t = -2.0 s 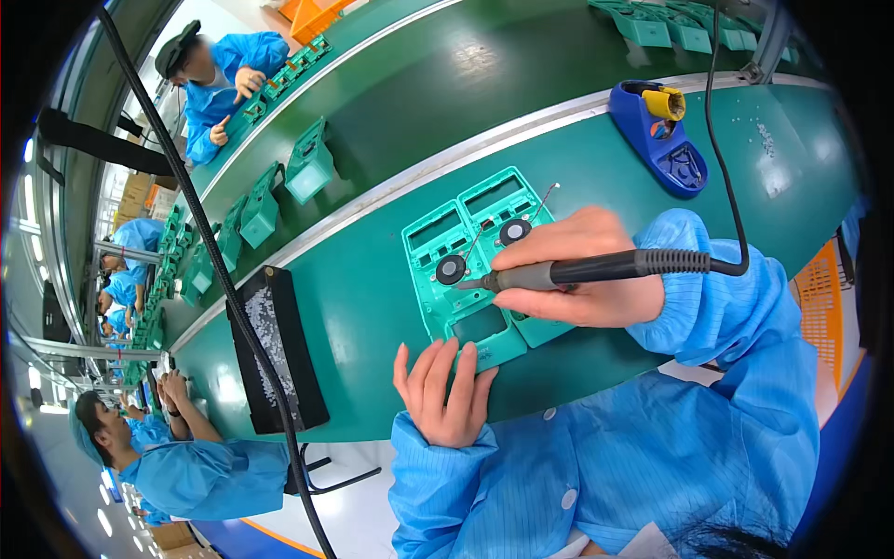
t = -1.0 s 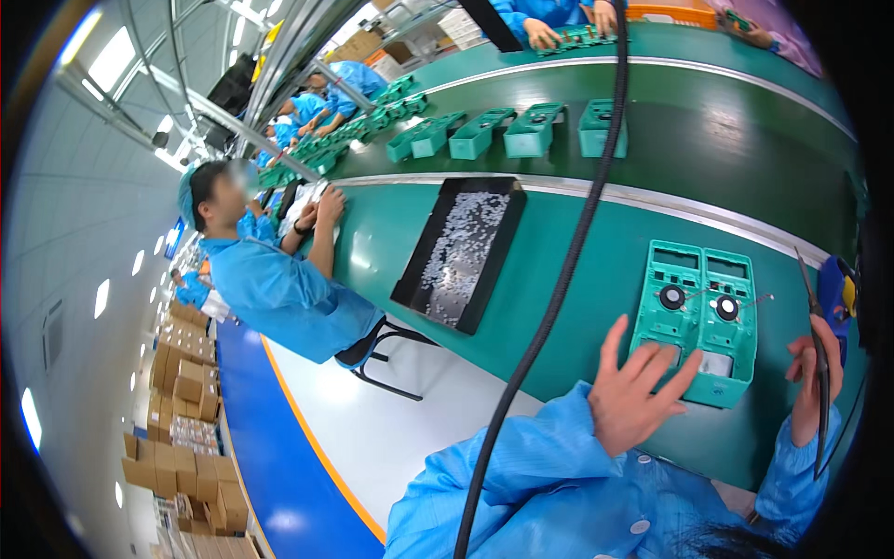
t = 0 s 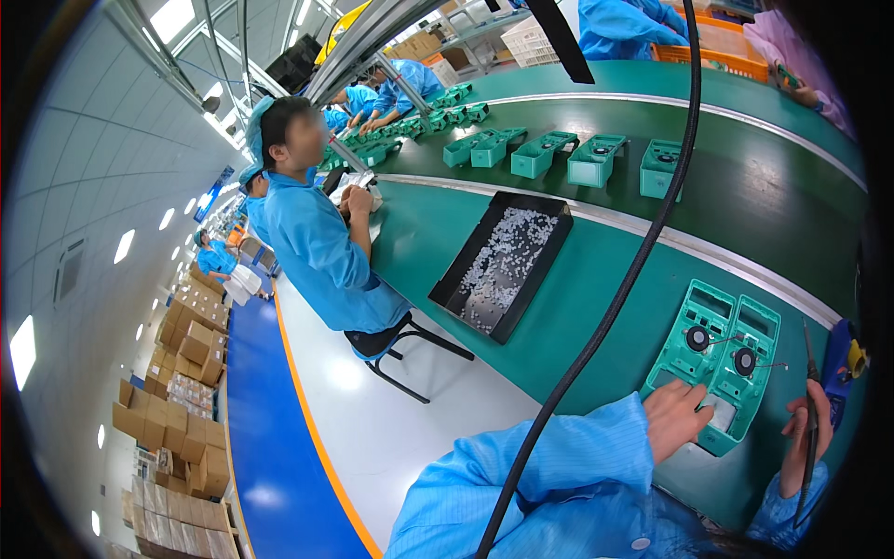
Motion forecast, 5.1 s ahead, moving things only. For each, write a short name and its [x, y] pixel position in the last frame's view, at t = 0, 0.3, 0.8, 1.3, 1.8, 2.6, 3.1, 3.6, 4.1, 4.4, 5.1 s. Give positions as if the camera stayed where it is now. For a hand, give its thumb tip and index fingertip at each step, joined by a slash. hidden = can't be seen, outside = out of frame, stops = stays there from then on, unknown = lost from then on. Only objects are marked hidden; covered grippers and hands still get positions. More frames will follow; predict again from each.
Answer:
soldering iron: [812, 412] [809, 410] [803, 413] [805, 416] [812, 413] hidden [837, 410] [817, 421] [807, 406] stops
green plastic housing with speaker: [690, 347] [687, 347] [684, 345] [695, 344] [703, 338] [799, 249] [806, 205] [809, 219] stops
green plastic housing with speaker: [740, 375] [736, 377] [736, 374] [745, 376] [753, 375] [839, 286] [840, 235] stops
green plastic housing with speaker: [595, 159] [595, 159] [595, 159] [595, 159] [595, 159] [595, 159] [595, 159] [623, 160] [647, 161] [658, 162] [684, 265]
green plastic housing with speaker: [661, 169] [661, 169] [661, 169] [661, 169] [661, 169] [661, 169] [661, 169] [661, 169] [682, 180] [700, 180] [729, 296]
left hand: [690, 438]/[695, 418] [682, 443]/[686, 426] [667, 453]/[678, 435] [671, 453]/[682, 429] [668, 445]/[684, 426] [755, 341]/[758, 317] [792, 256]/[799, 216] [628, 176]/[622, 148] [664, 168]/[663, 154] [697, 222]/[684, 187] [679, 349]/[684, 329]

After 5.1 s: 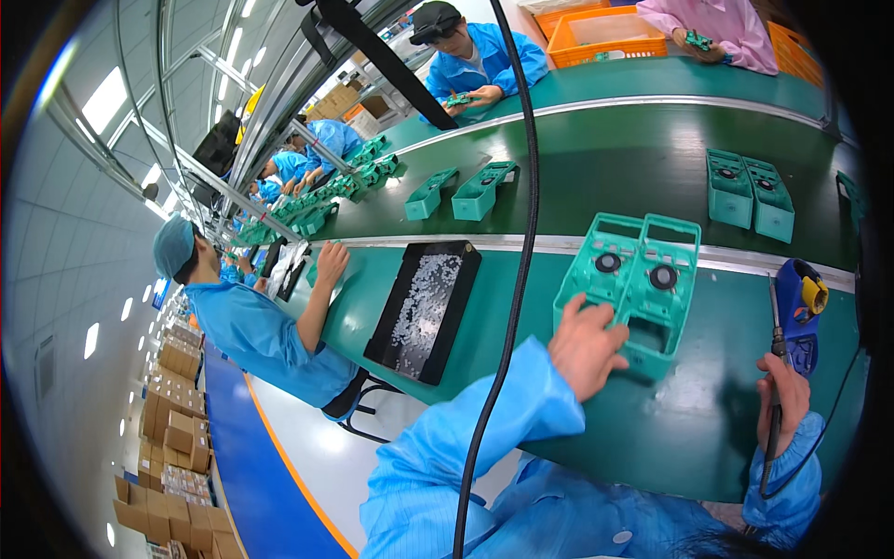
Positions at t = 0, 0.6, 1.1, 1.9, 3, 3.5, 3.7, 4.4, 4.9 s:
soldering iron: [777, 377] [757, 392] [755, 391] [745, 389] [741, 391] [747, 398] [742, 398] stops
green plastic housing with speaker: [601, 279] [618, 343] stops
green plastic housing with speaker: [659, 295] [677, 357] [673, 349] stops
left hand: [616, 362]/[615, 342] [644, 434]/[644, 405] [652, 435]/[658, 400] [649, 430]/[652, 402] unknown
right hand: [762, 384]/[769, 360] [743, 391]/[746, 370] [712, 382]/[721, 364] [706, 377]/[711, 367] [703, 380]/[710, 371] [708, 384]/[713, 371] [704, 387]/[709, 373] stops

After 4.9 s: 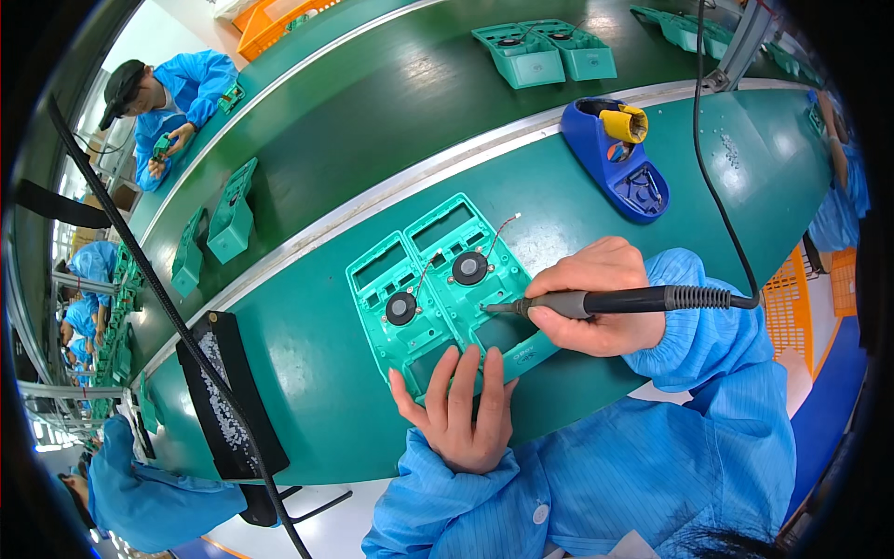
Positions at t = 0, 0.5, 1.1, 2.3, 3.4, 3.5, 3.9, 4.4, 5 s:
soldering iron: [598, 302] [625, 274] [505, 315] [498, 321] [500, 331] [500, 331] [501, 335] [520, 324] [596, 266]
right hand: [537, 317]/[540, 301] [554, 298]/[549, 275] [447, 355]/[438, 330] [439, 355]/[441, 336] [446, 362]/[435, 337] [445, 362]/[435, 338] [445, 362]/[436, 340] [448, 358]/[435, 330] [549, 285]/[531, 242]

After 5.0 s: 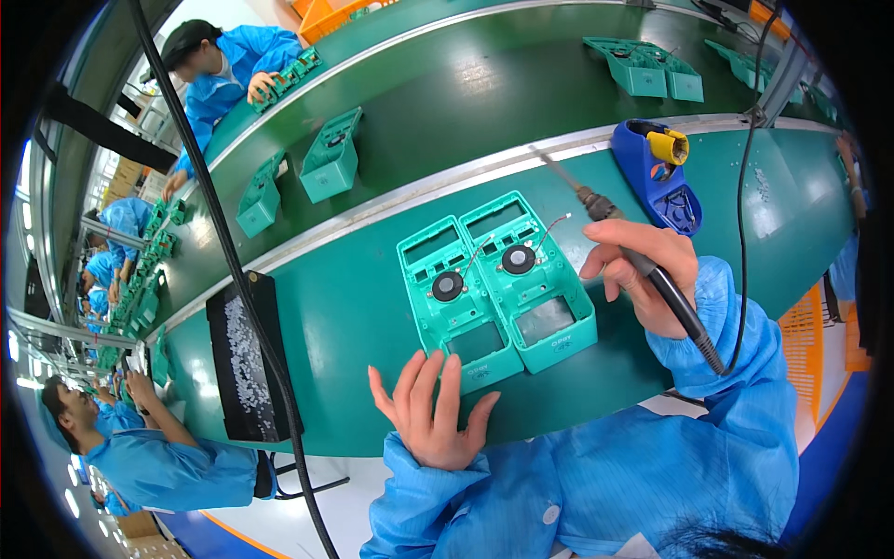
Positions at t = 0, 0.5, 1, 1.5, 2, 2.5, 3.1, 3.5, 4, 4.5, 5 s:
soldering iron: [640, 259] [683, 240] [728, 228] [708, 248] [671, 259] [640, 268] [625, 281] [618, 284] [653, 274] [643, 320] [619, 314]
green plastic housing with speaker: [455, 302] [457, 298] [460, 151] [508, 83] stops
green plastic housing with speaker: [528, 281] [538, 275] [538, 140] [571, 68] stops
green plastic housing with speaker: [260, 196] [260, 196] [260, 196] [260, 196] [269, 184] [284, 171] [313, 152] [321, 161] [372, 262] [427, 317] [427, 317]
green plastic housing with speaker: [331, 157] [331, 157] [331, 157] [331, 157] [331, 157] [331, 157] [361, 139] [367, 151] [443, 241] [507, 303] [507, 303]
left hand: [486, 395]/[458, 359] [535, 366]/[522, 331] [508, 214]/[492, 187] [434, 126]/[426, 87] [271, 217]/[254, 192] [293, 192]/[282, 170] [351, 165]/[336, 147] [361, 189]/[336, 172] [437, 333]/[412, 322] [511, 390]/[488, 362] [517, 392]/[508, 365]
right hand: [597, 273]/[587, 230] [650, 235]/[648, 206] [698, 224]/[701, 190] [674, 248]/[680, 217] [637, 274]/[646, 243] [614, 292]/[615, 259] [600, 304]/[602, 274] [595, 304]/[596, 275] [618, 288]/[622, 258] [569, 343]/[574, 303] [555, 324]/[557, 309]

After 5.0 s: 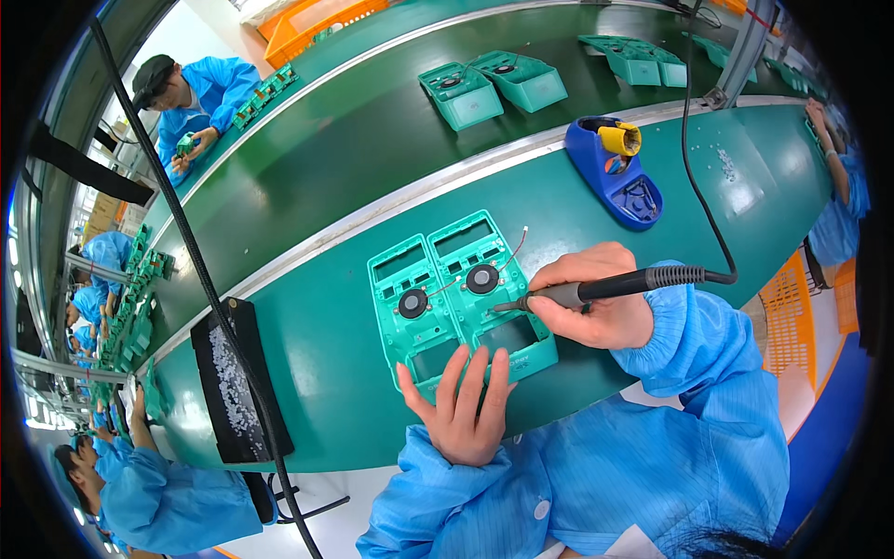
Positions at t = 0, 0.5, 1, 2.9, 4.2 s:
soldering iron: [598, 289] [593, 293] [592, 294] [591, 306] [502, 308]
left hand: [511, 383]/[499, 355] [512, 380]/[502, 355] [510, 382]/[501, 356] [510, 384]/[498, 356] [445, 405]/[415, 380]
right hand: [538, 307]/[538, 292] [535, 310]/[535, 295] [534, 311]/[535, 300] [532, 322]/[533, 307] [445, 342]/[483, 330]

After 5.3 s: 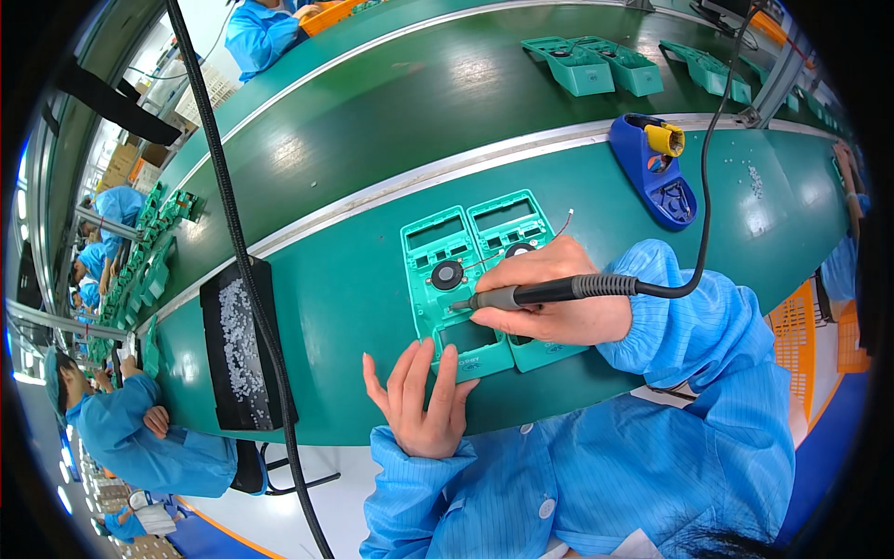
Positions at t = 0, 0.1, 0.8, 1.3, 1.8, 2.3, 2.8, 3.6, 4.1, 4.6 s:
soldering iron: [538, 292] [538, 293] [541, 301] [539, 302] [539, 307] [539, 305] [582, 289] [643, 242] [677, 221] [685, 218]
green plastic housing with speaker: [453, 291] [453, 291] [453, 291] [453, 291] [453, 291] [453, 291] [453, 291] [454, 292] [440, 223] [437, 102]
green plastic housing with speaker: [522, 266] [522, 266] [522, 266] [522, 266] [522, 266] [522, 266] [522, 266] [530, 279] [515, 209] [491, 85]
right hand: [487, 320]/[498, 304] [486, 321]/[498, 304] [486, 331]/[494, 309] [484, 334]/[494, 310] [485, 333]/[494, 310] [485, 332]/[487, 310] [517, 314]/[509, 267] [625, 243]/[612, 225] [665, 224]/[652, 198] [673, 214]/[663, 188]

